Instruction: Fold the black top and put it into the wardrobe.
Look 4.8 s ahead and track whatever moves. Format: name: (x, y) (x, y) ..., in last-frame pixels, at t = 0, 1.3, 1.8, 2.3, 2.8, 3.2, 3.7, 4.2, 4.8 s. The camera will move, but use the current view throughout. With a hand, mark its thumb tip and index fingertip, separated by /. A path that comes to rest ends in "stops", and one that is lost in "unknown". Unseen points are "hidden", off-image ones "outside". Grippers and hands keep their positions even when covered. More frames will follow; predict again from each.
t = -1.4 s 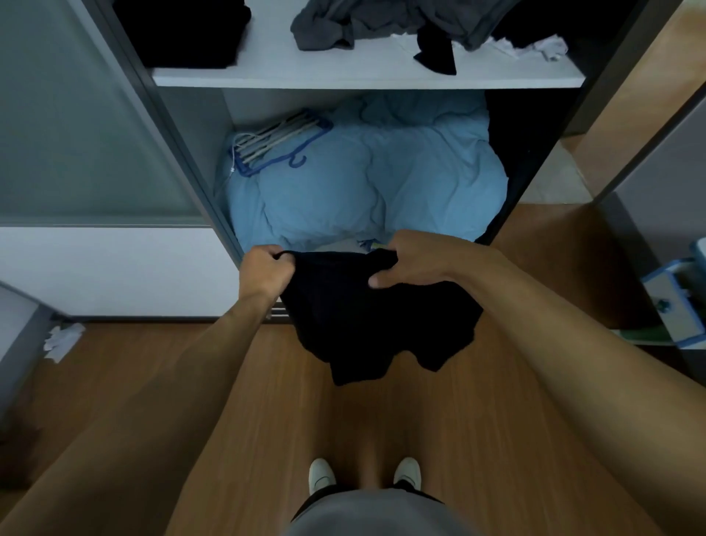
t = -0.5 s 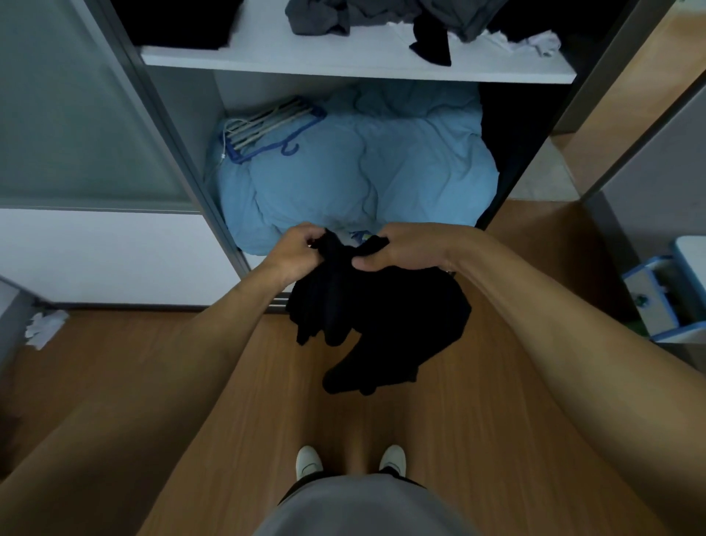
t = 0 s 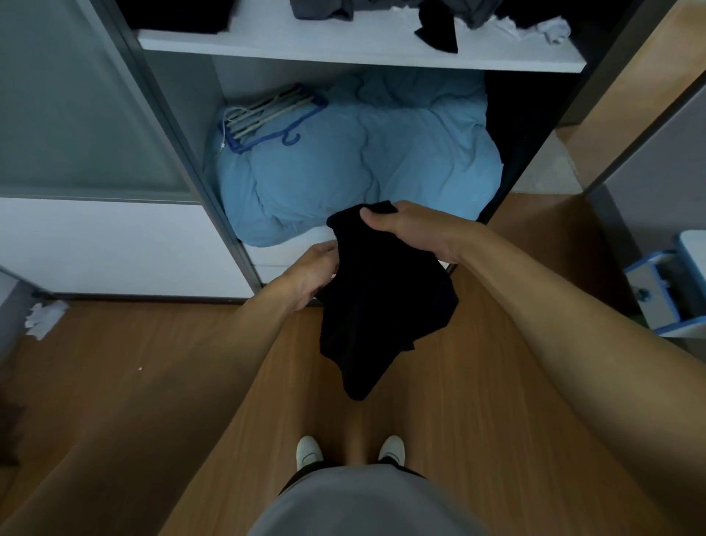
black top: (381, 290) (395, 278) (366, 284) (368, 263) (366, 259) (362, 273) (366, 286) (379, 277) (366, 288)
left hand: (350, 244)/(360, 252) (360, 231)/(387, 240) (350, 211)/(369, 228) (360, 185)/(374, 206) (343, 167)/(360, 187) (347, 192)/(357, 217) (355, 240)/(360, 252) (345, 219)/(361, 227) (337, 208)/(364, 222)
right hand: (355, 208)/(357, 228) (426, 191)/(421, 199) (405, 263)/(396, 273) (409, 245)/(396, 256) (390, 277)/(385, 273) (369, 286)/(362, 263) (370, 240)/(376, 239) (413, 233)/(401, 236) (390, 247)/(387, 246)

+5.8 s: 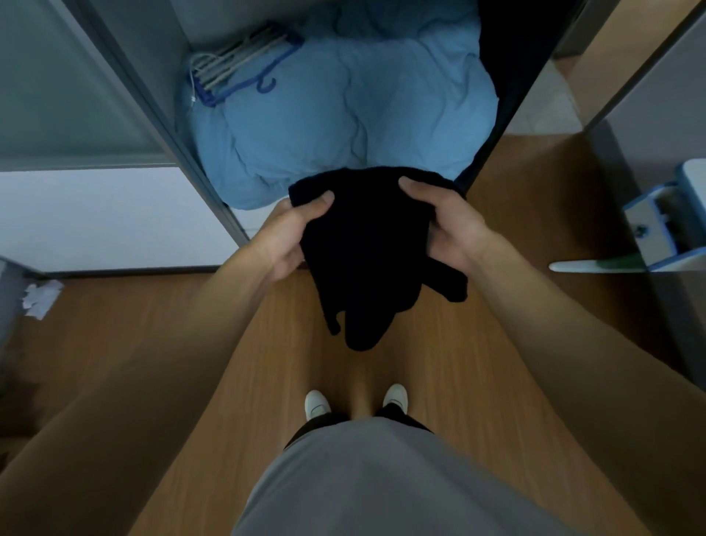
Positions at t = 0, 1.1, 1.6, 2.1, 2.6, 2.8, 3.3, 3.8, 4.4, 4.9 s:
black top: (370, 243) (348, 219) (360, 218) (344, 228) (345, 231) (343, 212) (346, 179) (364, 204) (393, 194) (402, 226)
left hand: (337, 197)/(345, 195) (306, 154)/(336, 165) (299, 161)/(315, 169) (303, 178)/(312, 185) (291, 165)/(297, 178) (287, 140)/(303, 162) (325, 213)/(305, 155) (337, 186)/(338, 171) (315, 145)/(336, 151) (336, 201)/(331, 192)
right hand: (393, 188)/(382, 191) (395, 201)/(388, 188) (404, 176)/(399, 171) (392, 185)/(420, 157) (377, 211)/(381, 203) (377, 193)/(380, 191) (382, 160)/(381, 162) (399, 182)/(390, 177) (464, 151)/(435, 158) (438, 192)/(431, 187)

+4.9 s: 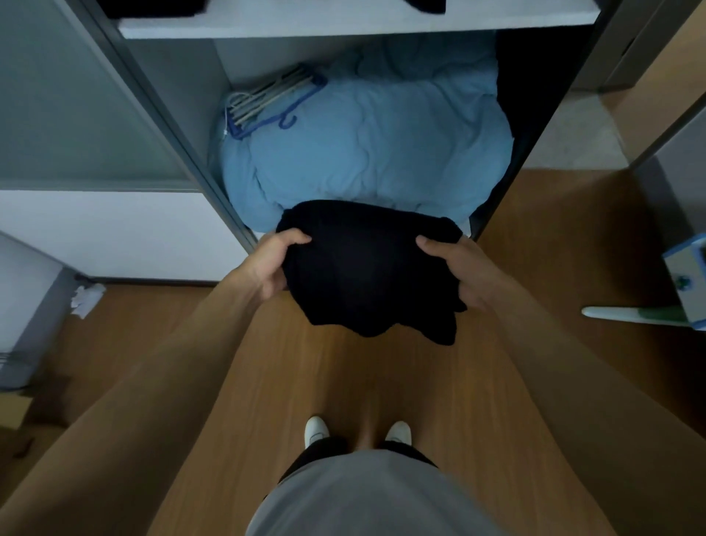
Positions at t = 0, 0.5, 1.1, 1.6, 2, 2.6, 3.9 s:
black top: (370, 269) (380, 266) (328, 213) outside outside outside outside
left hand: (313, 239)/(313, 229) (318, 260)/(314, 211) (265, 209)/(273, 188) outside outside outside outside
right hand: (411, 237)/(411, 230) (422, 226)/(422, 208) (390, 174)/(386, 166) outside outside outside outside

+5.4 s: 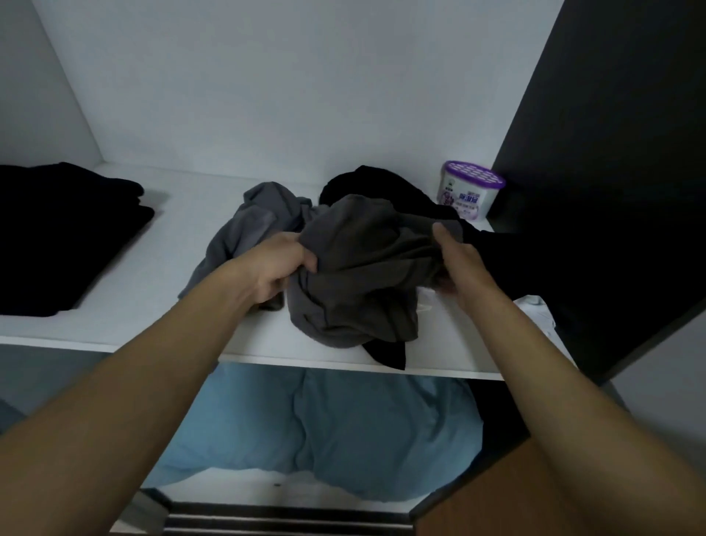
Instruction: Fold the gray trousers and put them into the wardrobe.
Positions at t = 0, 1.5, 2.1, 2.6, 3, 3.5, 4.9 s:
gray trousers: (331, 265) (171, 396) outside hidden hidden hidden hidden
left hand: (311, 275)/(332, 257) (174, 416)/(157, 399) outside outside outside unknown
right hand: (428, 228)/(426, 244) (238, 440)/(246, 389) outside outside outside outside outside

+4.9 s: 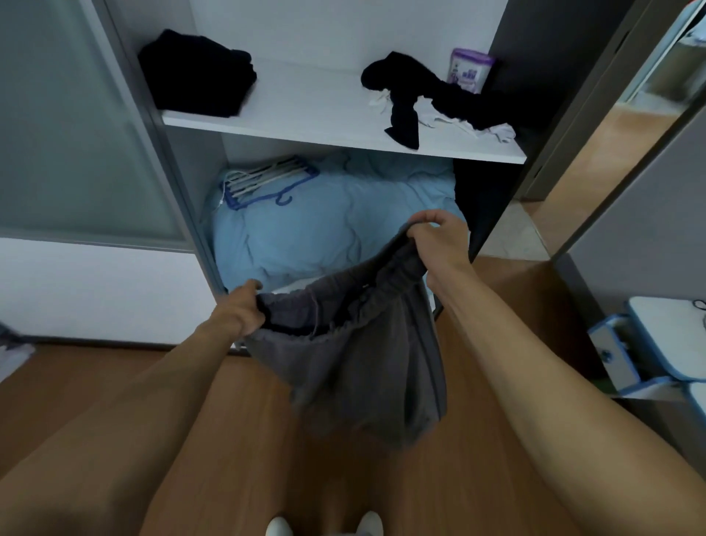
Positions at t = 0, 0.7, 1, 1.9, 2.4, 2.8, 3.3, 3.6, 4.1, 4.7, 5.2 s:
gray trousers: (364, 348) (371, 345) (364, 305) (349, 336) (349, 333) (332, 311) (333, 308) (347, 321) (366, 325) (358, 304) (364, 300)
left hand: (259, 318)/(257, 285) (361, 334)/(363, 319) (387, 320)/(351, 289) (339, 312)/(327, 320) (317, 265)/(331, 266) (335, 250)/(344, 245) (287, 243)/(295, 239) (311, 233)/(317, 239) (340, 255)/(340, 246) (335, 242)/(341, 247) (327, 192)/(353, 214)
right hand: (413, 236)/(404, 222) (416, 248)/(410, 223) (384, 226)/(384, 204) (419, 231)/(422, 215) (398, 313)/(394, 324) (336, 313)/(352, 279) (367, 279)/(374, 275) (384, 268)/(389, 259) (404, 277)/(394, 246) (399, 250)/(388, 254) (409, 270)/(398, 259)

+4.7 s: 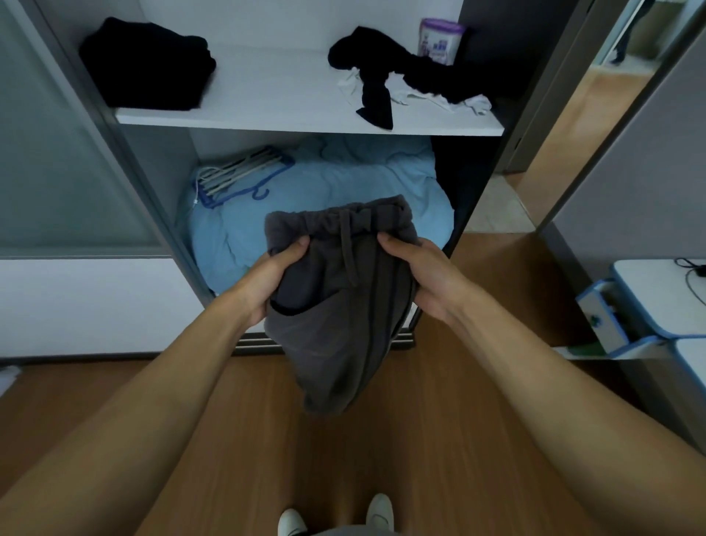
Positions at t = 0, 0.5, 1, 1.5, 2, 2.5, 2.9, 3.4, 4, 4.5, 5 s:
gray trousers: (340, 298) (345, 294) (358, 331) (355, 326) (369, 354) (369, 354) (345, 361) (364, 354) (342, 360) (344, 361) (320, 356)
left hand: (310, 236)/(318, 240) (295, 183)/(325, 205) (318, 275)/(323, 273) (329, 244)/(345, 254) (339, 323)/(339, 319) (348, 280)/(361, 289) (290, 301)/(319, 337) (321, 309)/(331, 301) (278, 292)/(316, 312) (320, 306)/(328, 307) (281, 303)/(276, 304)
right hand: (377, 238)/(366, 243) (389, 258)/(378, 248) (418, 233)/(384, 250) (399, 308)/(398, 293) (399, 278)/(381, 282) (401, 329)/(394, 321) (383, 297)/(368, 300) (413, 300)/(388, 307) (371, 319)/(360, 313) (385, 308)/(376, 307) (357, 309)/(374, 291)

